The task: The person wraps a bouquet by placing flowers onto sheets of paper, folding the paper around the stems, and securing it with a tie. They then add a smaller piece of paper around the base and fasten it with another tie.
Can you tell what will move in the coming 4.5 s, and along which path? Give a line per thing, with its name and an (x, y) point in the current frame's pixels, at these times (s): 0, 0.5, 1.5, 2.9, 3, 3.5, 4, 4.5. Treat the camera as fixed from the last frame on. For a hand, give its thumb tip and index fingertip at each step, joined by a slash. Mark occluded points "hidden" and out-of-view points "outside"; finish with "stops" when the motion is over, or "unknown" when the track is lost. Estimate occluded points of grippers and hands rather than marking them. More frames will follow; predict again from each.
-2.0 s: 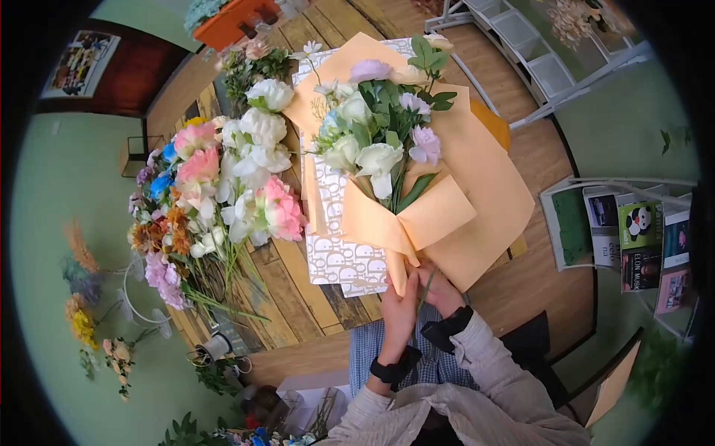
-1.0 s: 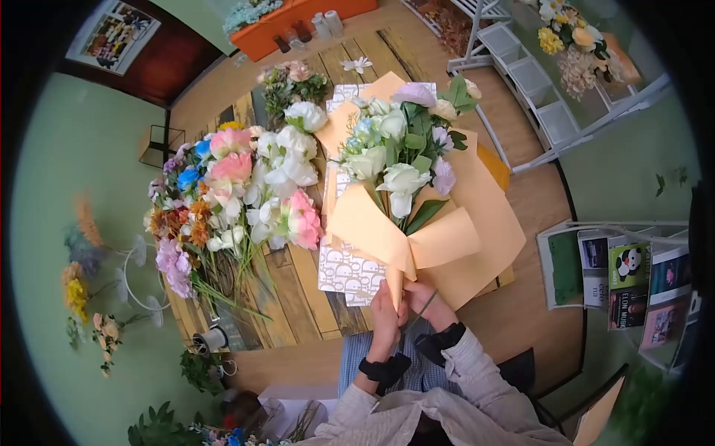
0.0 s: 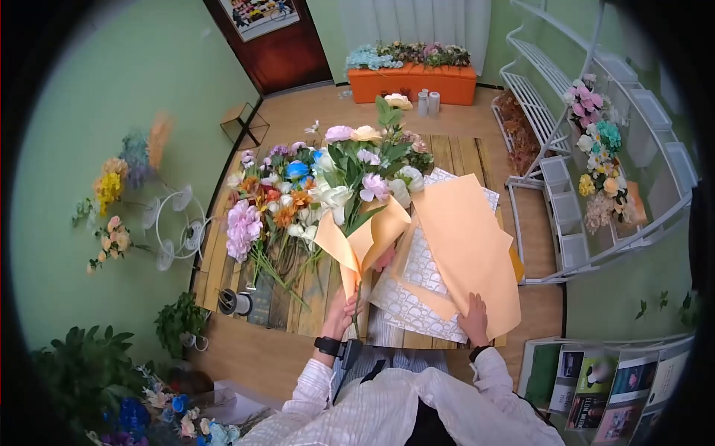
flower bouquet in peach wrapping: (357, 195) (332, 206) (305, 216) (363, 228) (361, 230) (364, 226) (368, 230) (377, 232)
white patterned paper with tan back: (413, 301) (413, 301) (423, 306) (436, 312) (430, 322) (429, 305) (426, 296) (429, 293)
left hand: (348, 285)/(355, 288) (331, 284)/(343, 290) (305, 292)/(322, 299) (364, 299)/(372, 303) (363, 301)/(370, 304) (370, 298)/(376, 300) (380, 297)/(388, 300) (380, 290)/(392, 295)
right hand: (461, 315)/(472, 294) (478, 297)/(479, 288) (414, 308)/(415, 303) (438, 368)/(434, 345) (446, 360)/(441, 345) (458, 315)/(463, 319) (447, 294)/(452, 295) (442, 297)/(445, 283)

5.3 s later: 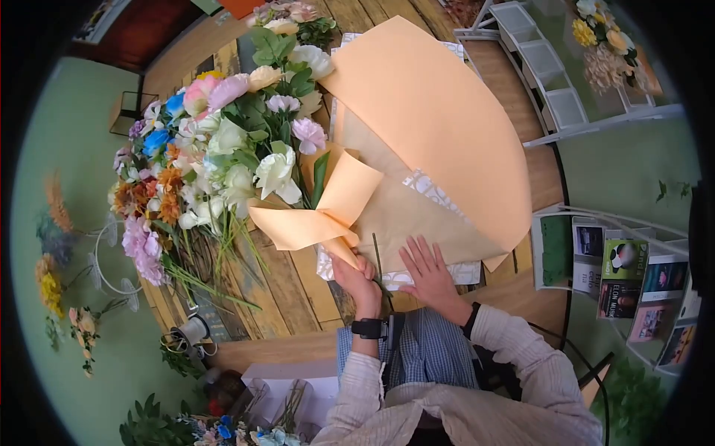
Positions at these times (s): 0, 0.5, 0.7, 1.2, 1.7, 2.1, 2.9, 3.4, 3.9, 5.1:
flower bouquet in peach wrapping: (285, 169) (279, 169) (289, 169) (291, 168) (291, 171) (292, 168) (284, 148) (286, 150) (279, 149) (280, 156)
white patterned paper with tan back: (411, 225) (414, 229) (414, 233) (415, 233) (418, 235) (416, 237) (344, 229) (346, 224) (343, 226) (355, 224)
left hand: (329, 253)/(351, 252) (323, 261)/(346, 261) (336, 253)/(358, 255) (334, 255)/(356, 256) (335, 254)/(358, 254) (335, 254)/(357, 254) (338, 233)/(360, 227) (344, 248)/(366, 237) (345, 284)/(368, 266) (328, 279)/(348, 264)
right hand: (402, 287)/(404, 249) (428, 295)/(429, 257) (412, 300)/(406, 263) (487, 270)/(502, 245) (461, 268)/(457, 270) (443, 262)/(444, 254) (339, 309)/(324, 281) (347, 295)/(332, 273) (346, 293)/(330, 273) (382, 252)/(385, 245)

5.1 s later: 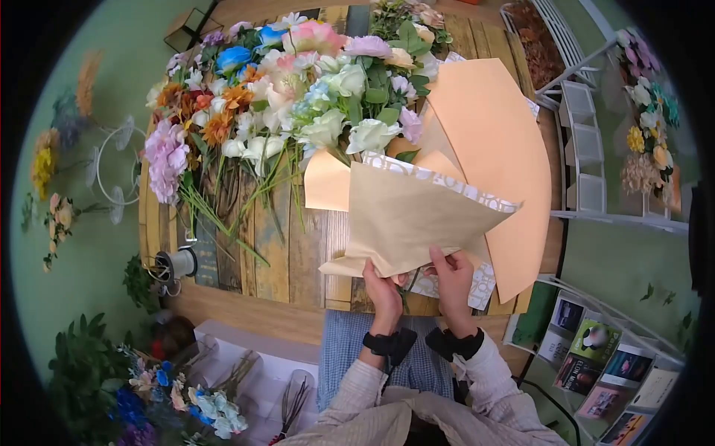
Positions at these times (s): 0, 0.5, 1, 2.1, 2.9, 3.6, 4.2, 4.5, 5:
flower bouquet in peach wrapping: (366, 127) (366, 128) (368, 132) (366, 132) (364, 136) (372, 132) (377, 135) (382, 134) (376, 132)
white patterned paper with tan back: (411, 217) (406, 222) (401, 217) (399, 217) (388, 217) (395, 212) (393, 213) (392, 213) (397, 208)
left hand: (363, 259)/(386, 251) (361, 257)/(391, 251) (381, 248)/(396, 251) (377, 250)/(391, 258) (380, 256)/(389, 262) (387, 254)/(397, 250) (381, 252)/(396, 251) (374, 258)/(385, 252) (362, 262)/(349, 253)
right hand: (429, 250)/(430, 246) (431, 254)/(428, 252) (415, 249)/(405, 244) (419, 245)/(410, 245) (390, 256)/(382, 254) (376, 255)/(401, 249) (380, 248)/(395, 245) (382, 245)/(396, 238) (389, 246)/(401, 241)

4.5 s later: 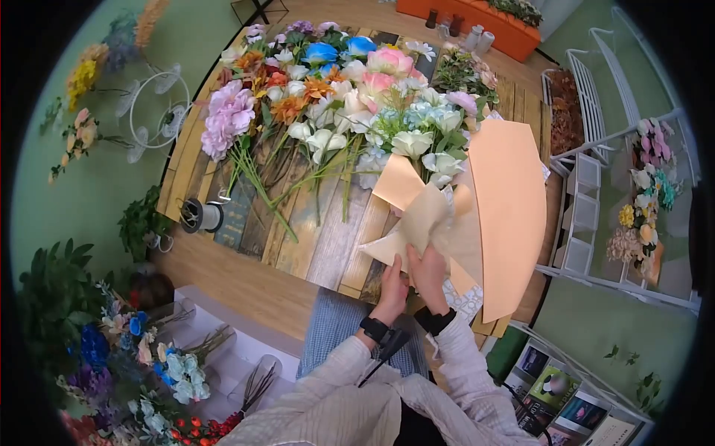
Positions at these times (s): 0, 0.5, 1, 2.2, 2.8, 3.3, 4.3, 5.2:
flower bouquet in peach wrapping: (430, 162) (431, 159) (428, 160) (427, 165) (426, 161) (425, 160) (429, 172) (436, 180)
white patterned paper with tan back: (420, 225) (429, 221) (425, 226) (414, 233) (422, 236) (414, 233) (413, 233) (424, 239)
left hand: (396, 257)/(403, 256) (390, 256)/(378, 247) (422, 246)/(409, 252) (404, 247)/(400, 245) (402, 255)/(397, 249) (404, 258)/(397, 249) (409, 270)/(404, 254) (412, 275)/(400, 257)
right hand: (409, 247)/(418, 245) (416, 248)/(425, 248) (411, 255)/(423, 250) (404, 295)/(407, 262) (466, 254)/(477, 244) (454, 235)/(458, 236) (417, 256)/(409, 260) (458, 250)/(448, 242)

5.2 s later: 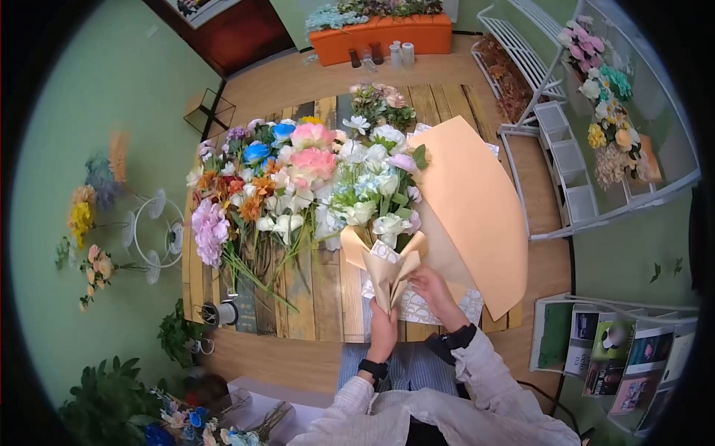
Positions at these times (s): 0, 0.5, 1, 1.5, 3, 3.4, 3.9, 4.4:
flower bouquet in peach wrapping: (380, 217) (386, 221) (371, 162) (353, 125) (280, 161) (243, 219) (144, 286) (130, 289)
white patterned paper with tan back: (388, 273) (392, 271) (393, 253) (355, 255) (274, 246) (260, 293) (182, 327) (158, 324)
left hand: (392, 307)/(377, 295) (398, 310)/(386, 302) (384, 297)/(365, 286) (372, 276)/(364, 264) (286, 278)/(291, 271) (264, 317)/(257, 306) (198, 347)/(200, 346) (169, 339)/(174, 346)
right hand: (418, 270)/(410, 266) (377, 302)/(380, 298) (362, 290)/(378, 280) (388, 278)/(414, 235) (301, 254)/(303, 231) (262, 272)/(266, 267) (231, 296)/(234, 296) (208, 302)/(212, 293)

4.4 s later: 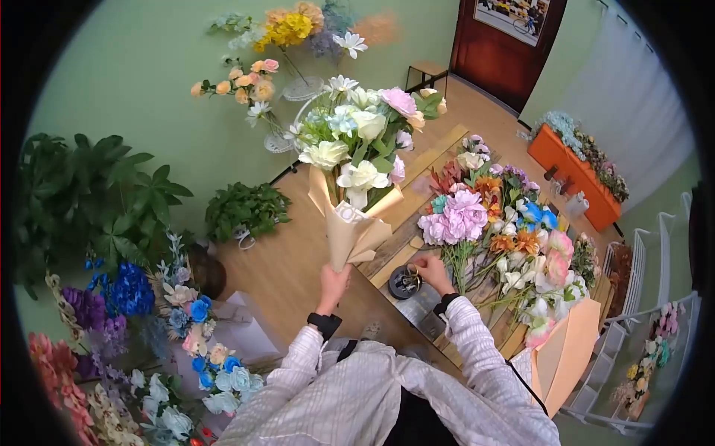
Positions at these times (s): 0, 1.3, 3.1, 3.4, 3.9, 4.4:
flower bouquet in peach wrapping: (357, 169) (496, 156) (512, 189) (572, 247) (582, 286) (580, 284)
white patterned paper with tan back: (350, 234) (469, 220) (479, 239) (537, 283) (555, 323) (558, 320)
thin silver twist tie: (409, 279) (572, 287) (506, 319) (537, 348) (550, 366) (570, 346)
left hand: (348, 262)/(345, 273) (460, 259)/(446, 266) (465, 274)/(453, 278) (517, 311)/(507, 313) (543, 350)/(536, 353) (546, 343)/(542, 348)
right hand: (410, 266)/(416, 261) (582, 283)/(579, 281) (515, 330)/(516, 328) (548, 361)/(545, 363) (552, 365)/(549, 363) (575, 361)/(576, 353)

